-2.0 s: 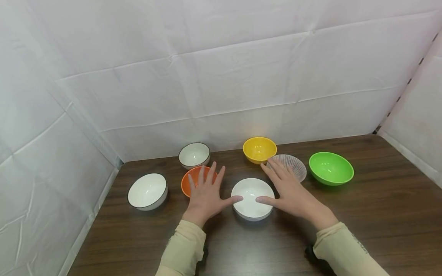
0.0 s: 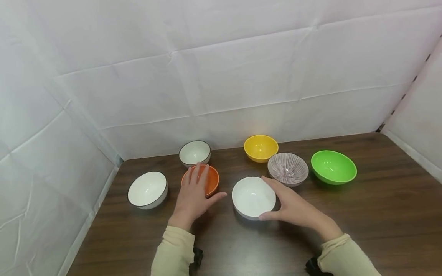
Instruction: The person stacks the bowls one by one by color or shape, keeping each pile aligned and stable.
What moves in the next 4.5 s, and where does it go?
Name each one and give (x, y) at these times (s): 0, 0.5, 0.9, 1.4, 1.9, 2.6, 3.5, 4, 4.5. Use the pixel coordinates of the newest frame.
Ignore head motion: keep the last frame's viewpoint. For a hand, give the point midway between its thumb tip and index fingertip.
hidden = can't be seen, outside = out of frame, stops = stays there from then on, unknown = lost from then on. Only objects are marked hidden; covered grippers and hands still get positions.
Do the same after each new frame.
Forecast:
orange bowl: (200, 181) (200, 181) (200, 181) (201, 181) (201, 180) (204, 178) (211, 177) (215, 178) (218, 177)
left hand: (219, 178) (214, 178) (207, 178) (200, 179) (201, 179) (203, 177) (210, 176) (215, 175) (217, 175)

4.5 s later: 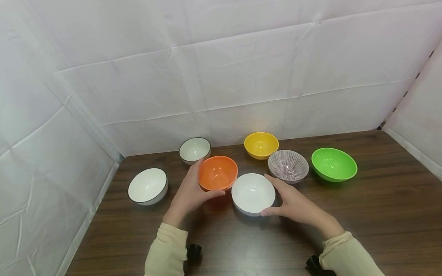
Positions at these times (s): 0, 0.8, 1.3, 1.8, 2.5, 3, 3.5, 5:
orange bowl: (218, 174) (222, 173) (227, 173) (235, 176) (245, 182) (250, 186) (252, 190) (254, 192)
left hand: (217, 172) (221, 171) (225, 173) (233, 174) (242, 180) (246, 183) (249, 186) (250, 189)

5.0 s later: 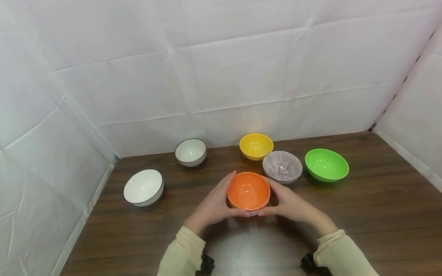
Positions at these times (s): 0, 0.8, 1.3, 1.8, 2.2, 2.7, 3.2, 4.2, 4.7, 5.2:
left hand: (245, 189) (236, 188) (228, 187) (217, 183) (206, 178) (192, 171) (169, 169) (137, 177) (139, 183) (141, 187)

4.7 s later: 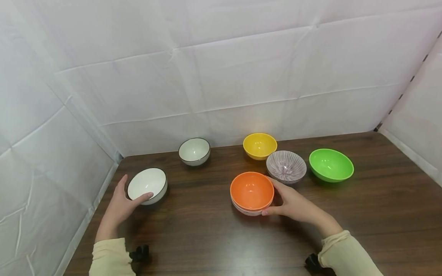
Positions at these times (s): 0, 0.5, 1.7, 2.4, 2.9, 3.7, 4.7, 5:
large white bowl with black rim: (147, 186) (147, 186) (147, 186) (150, 185) (151, 182) (157, 178) (169, 176) (173, 176)
left hand: (143, 182) (144, 185) (147, 187) (149, 185) (150, 182) (156, 178) (168, 177) (171, 177)

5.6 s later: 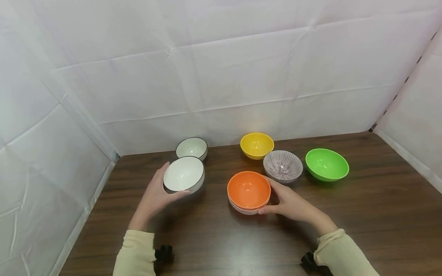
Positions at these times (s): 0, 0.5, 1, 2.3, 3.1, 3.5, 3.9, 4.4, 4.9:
large white bowl with black rim: (184, 176) (206, 176) (217, 173) (243, 180) stops
left hand: (182, 175) (204, 175) (214, 172) (239, 176) (241, 178) (240, 179) (236, 178) stops
right hand: (258, 190) (258, 190) (254, 187) (254, 185) (255, 184) (256, 185) (262, 183) (275, 171) (302, 151)

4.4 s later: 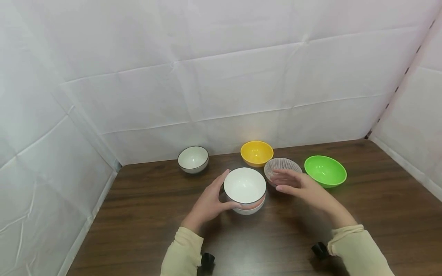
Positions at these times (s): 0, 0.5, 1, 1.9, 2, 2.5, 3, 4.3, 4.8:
right hand: (275, 177) (301, 156) (318, 153) (332, 157) (332, 158) (332, 162) (328, 166) (327, 168) (329, 163)

